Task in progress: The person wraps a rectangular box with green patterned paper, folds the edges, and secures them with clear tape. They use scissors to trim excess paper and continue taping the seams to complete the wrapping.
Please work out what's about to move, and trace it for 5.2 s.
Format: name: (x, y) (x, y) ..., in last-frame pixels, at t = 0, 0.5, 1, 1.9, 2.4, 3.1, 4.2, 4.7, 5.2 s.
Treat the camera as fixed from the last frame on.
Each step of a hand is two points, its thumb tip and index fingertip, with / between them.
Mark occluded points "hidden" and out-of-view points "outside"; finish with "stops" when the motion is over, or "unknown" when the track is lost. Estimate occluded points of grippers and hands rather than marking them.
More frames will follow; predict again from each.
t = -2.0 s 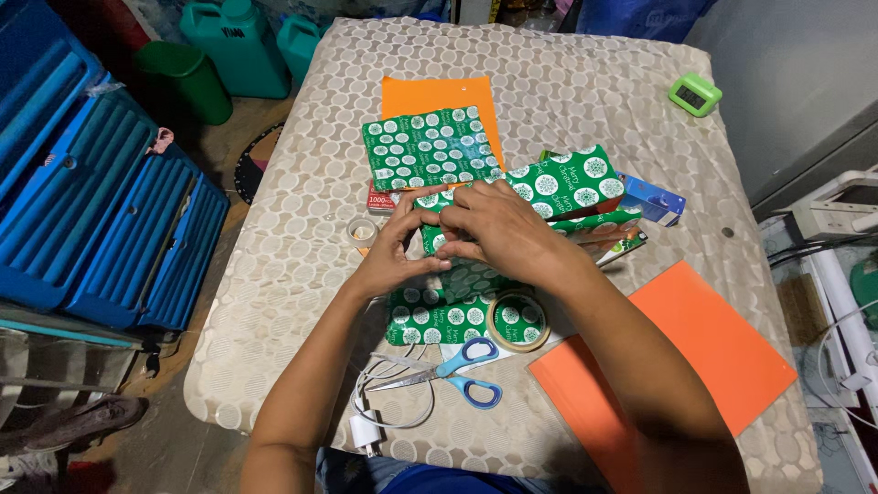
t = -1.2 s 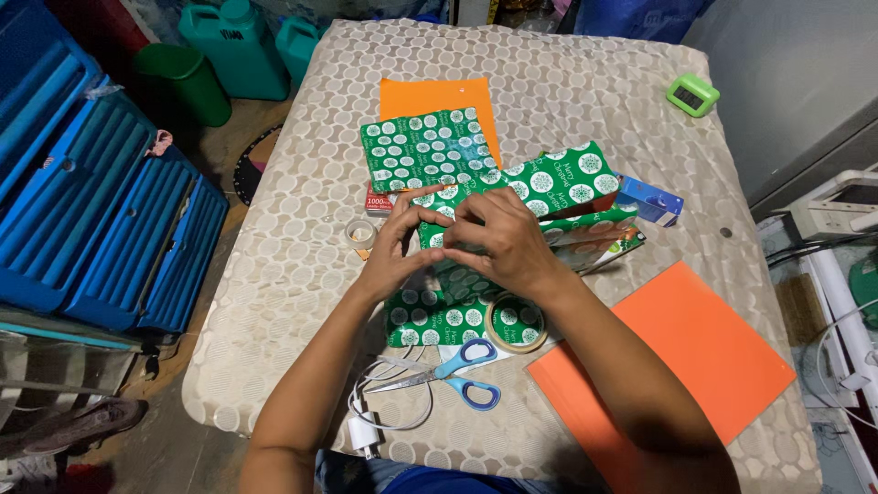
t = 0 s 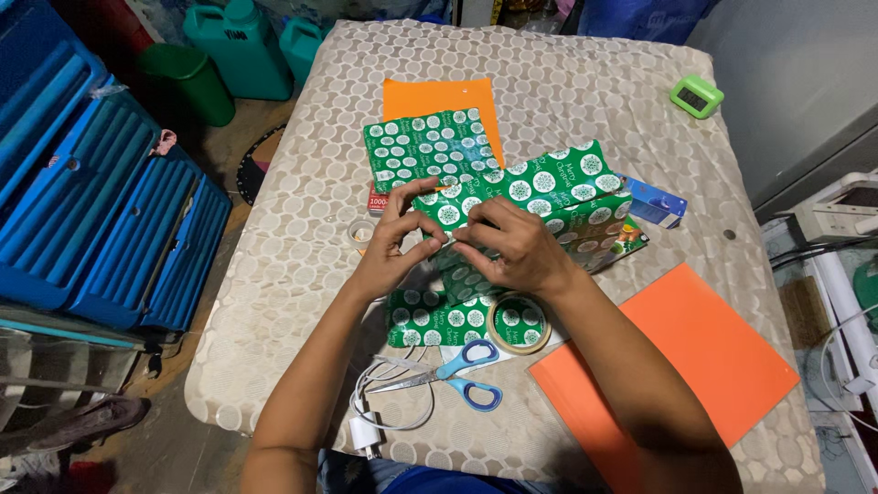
box wrapped in green patterned paper: (528, 213) (528, 214) (527, 214) (529, 221) (574, 180) (497, 273) (507, 255) (519, 257) (522, 256)
left hand: (441, 246)/(440, 241) (446, 254)/(440, 241) (445, 253)/(441, 239) (453, 242)/(441, 216) (396, 224)/(390, 187) (379, 267)/(375, 248) (376, 242)/(374, 229) (379, 242)/(375, 237) (359, 264)/(361, 258)
right hand: (459, 250)/(463, 237) (459, 249)/(458, 236) (464, 249)/(455, 234) (605, 226)/(612, 205) (643, 221)/(654, 205) (579, 342)/(578, 330) (558, 322)/(558, 298) (575, 314)/(561, 297) (613, 307)/(612, 293)

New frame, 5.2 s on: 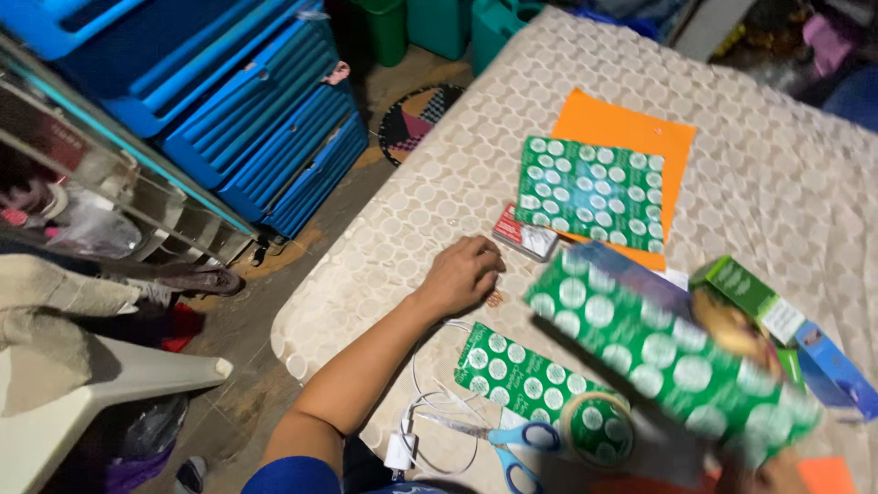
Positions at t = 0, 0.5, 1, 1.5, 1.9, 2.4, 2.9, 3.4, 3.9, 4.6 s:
box wrapped in green patterned paper: (665, 350) (600, 283) (602, 278) (622, 284) (618, 280) (618, 288) (604, 290) (607, 293) (612, 291) (615, 298)
clear tape roll: (502, 278) (502, 278) (502, 278) (502, 278) (502, 278) (502, 278) (502, 278) (463, 252) (480, 301) (529, 347)
left hand: (492, 276)/(496, 271) (462, 217)/(472, 204) (567, 274)/(584, 256) (577, 281)/(597, 269) (572, 278)/(594, 265) (580, 286)/(594, 273) (474, 251)/(477, 216) (459, 260)/(470, 222) (477, 321)/(484, 268) (520, 357)/(521, 322)
right hand: (759, 474)/(767, 459) (674, 319)/(681, 306) (651, 314)/(656, 299) (613, 318)/(615, 282) (604, 310)/(606, 272) (604, 308)/(606, 275) (640, 308)/(651, 277) (637, 312)/(652, 279) (623, 317)/(637, 287) (525, 366)/(533, 349)

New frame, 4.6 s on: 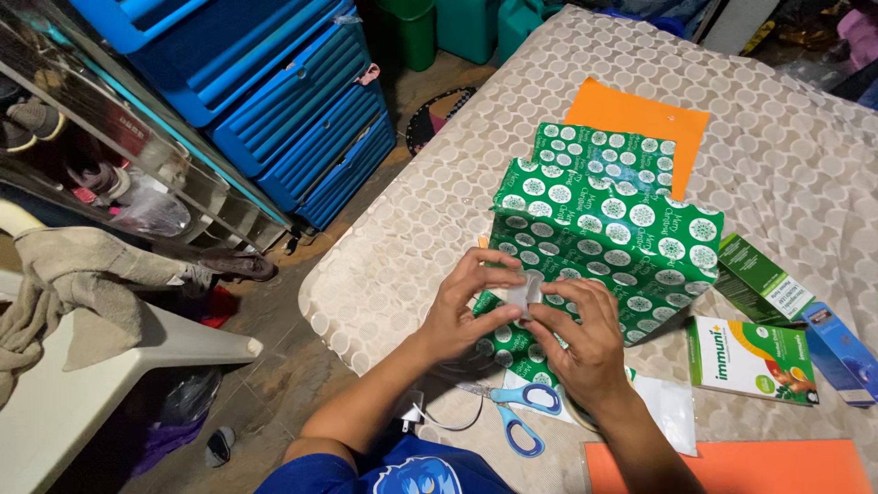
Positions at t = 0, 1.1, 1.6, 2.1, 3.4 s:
clear tape roll: (523, 292) (515, 290) (469, 257) (461, 268) (485, 304)
blue-handled scissors: (501, 398) (501, 398) (501, 398) (501, 395) (605, 335)
left hand: (519, 315)/(520, 281) (516, 309)/(510, 274) (476, 271)/(466, 237) (476, 278)/(470, 258) (488, 329)/(501, 264)
right hand: (526, 326)/(532, 308) (529, 327)/(546, 307) (525, 423)/(523, 384) (524, 418)/(512, 388) (642, 374)/(614, 326)

